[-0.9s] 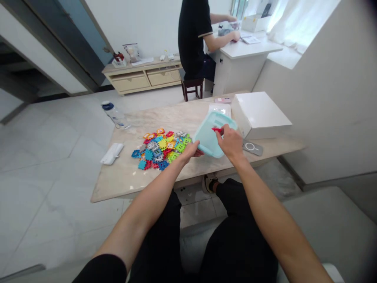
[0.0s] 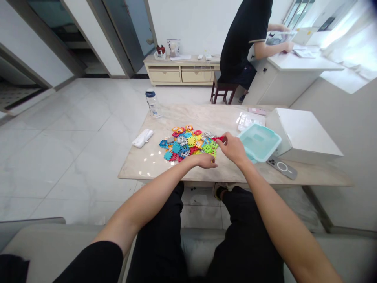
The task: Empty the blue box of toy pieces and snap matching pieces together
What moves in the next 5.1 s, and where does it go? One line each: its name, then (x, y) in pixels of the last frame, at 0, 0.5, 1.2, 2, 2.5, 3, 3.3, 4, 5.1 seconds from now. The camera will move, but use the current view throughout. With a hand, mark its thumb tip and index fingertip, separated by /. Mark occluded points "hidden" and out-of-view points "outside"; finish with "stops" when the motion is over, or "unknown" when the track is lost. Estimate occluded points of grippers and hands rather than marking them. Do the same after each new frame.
pile of colorful toy pieces: (190, 145) (188, 146) (189, 146) (191, 152) (191, 151) (189, 150) (189, 150) (189, 150) (179, 145)
left hand: (219, 168)/(214, 166) (191, 163)/(189, 164) (161, 137)/(161, 135) (185, 133)/(187, 131) (171, 143)/(172, 140) (156, 172)/(163, 176) (147, 193)/(156, 187) (153, 223)/(150, 205) (194, 162)/(196, 151)
right hand: (218, 141)/(221, 141) (211, 145)/(211, 147) (211, 137)/(217, 136) (187, 133)/(185, 133) (209, 139)/(211, 136) (203, 163)/(201, 161) (203, 188)/(203, 192) (214, 198)/(209, 189) (195, 144)/(199, 136)

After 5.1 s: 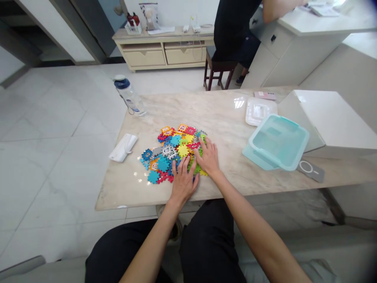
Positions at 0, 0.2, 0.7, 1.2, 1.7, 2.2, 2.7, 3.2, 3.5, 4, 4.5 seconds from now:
teal square toy piece: hidden hidden hidden hidden (157, 165) (159, 157) (195, 167) (193, 162) (216, 156) (212, 165) (208, 168)
left hand: (197, 175)/(197, 160) (194, 175)/(194, 162) (157, 155)/(155, 144) (142, 153)/(142, 146) (160, 168)/(156, 161) (164, 159)/(164, 153) (191, 160)/(193, 164) (198, 168)/(193, 168) (183, 156)/(183, 154) (165, 150)/(165, 148) (162, 170)/(156, 158)
right hand: (195, 150)/(198, 138) (191, 150)/(194, 140) (184, 133)/(185, 126) (175, 134)/(176, 134) (190, 158)/(188, 152) (196, 166)/(191, 156) (195, 159)/(188, 159) (197, 171)/(195, 156) (218, 162)/(214, 152) (217, 171)/(212, 159) (201, 164)/(202, 158)

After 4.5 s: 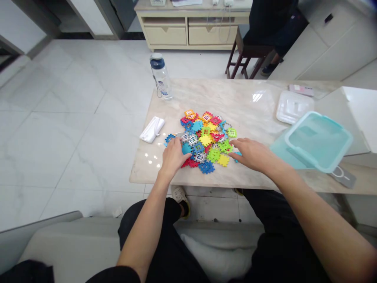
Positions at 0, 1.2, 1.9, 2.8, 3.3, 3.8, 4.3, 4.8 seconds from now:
teal square toy piece: (186, 149) (221, 148) (227, 150) (268, 184) (260, 171) (255, 159) (256, 171) (255, 169)
left hand: (189, 153)/(183, 141) (223, 149)/(215, 150) (226, 151)/(221, 150) (224, 150)/(222, 147) (227, 151)/(224, 148) (215, 144)/(213, 141) (206, 144)/(206, 142) (206, 144)/(205, 141)
right hand: (230, 152)/(230, 147) (225, 154)/(213, 140) (233, 149)/(228, 140) (271, 191)/(280, 182) (263, 179)/(266, 171) (257, 166)/(253, 154) (259, 161)/(255, 152) (258, 176)/(254, 163)

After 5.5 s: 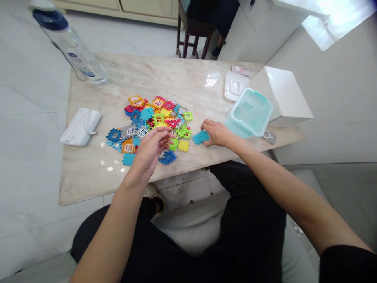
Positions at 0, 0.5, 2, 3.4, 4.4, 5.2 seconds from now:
teal square toy piece: (197, 139) (197, 139) (198, 137) (167, 138) (165, 136) (167, 134)
teal square toy piece: (204, 136) (198, 139) (198, 136) (170, 135) stops
left hand: (170, 133)/(169, 131) (165, 136)/(164, 134) (164, 135)/(164, 134) (167, 141)/(171, 135) (169, 136)/(167, 134) (167, 135)/(164, 134)
right hand: (206, 142)/(203, 132) (202, 144)/(196, 135) (200, 144)/(196, 135) (167, 147)/(154, 127) (168, 143)/(154, 129) (174, 140)/(166, 125)

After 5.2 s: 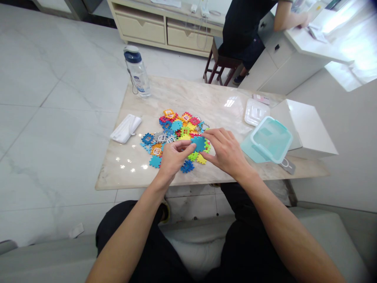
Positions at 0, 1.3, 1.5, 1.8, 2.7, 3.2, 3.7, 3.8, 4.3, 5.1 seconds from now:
teal square toy piece: (198, 145) (199, 145) (197, 144) (198, 145) (221, 150) (215, 151) stops
teal square toy piece: (199, 144) (199, 144) (198, 144) (198, 145) (222, 149) (215, 150) stops
left hand: (199, 146)/(194, 144) (202, 148)/(194, 146) (200, 147)/(193, 145) (201, 149)/(193, 146) (167, 134)/(175, 133) (174, 135)/(182, 135) (176, 132)/(183, 136) (176, 132)/(183, 136) (179, 135)/(185, 138) (179, 135)/(185, 138)
right hand: (202, 150)/(198, 137) (200, 151)/(195, 137) (199, 151)/(195, 137) (198, 152)/(194, 139) (222, 154)/(222, 145) (215, 156)/(215, 147) stops

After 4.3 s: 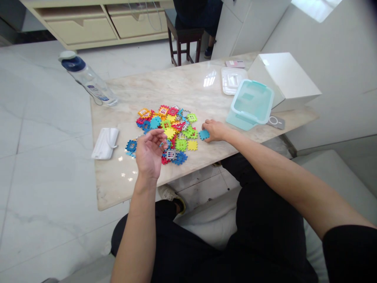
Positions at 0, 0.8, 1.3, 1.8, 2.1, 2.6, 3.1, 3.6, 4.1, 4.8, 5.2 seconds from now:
left hand: (150, 133)/(159, 133) (151, 133)/(159, 133) (150, 133)/(160, 133) (152, 133)/(159, 133) (155, 134)/(159, 133) (162, 135)/(159, 133) (161, 134)/(158, 132) (162, 134)/(160, 133) (162, 134)/(160, 133) (140, 133)/(146, 133) (134, 136)/(140, 135)
right hand: (206, 140)/(203, 131) (206, 140)/(204, 131) (206, 140)/(204, 131) (206, 140)/(204, 131) (206, 141)/(204, 131) (206, 141)/(204, 131) (207, 142)/(203, 131) (206, 141)/(203, 131) (206, 141)/(203, 131) (183, 142)/(180, 134) (175, 146)/(173, 141)

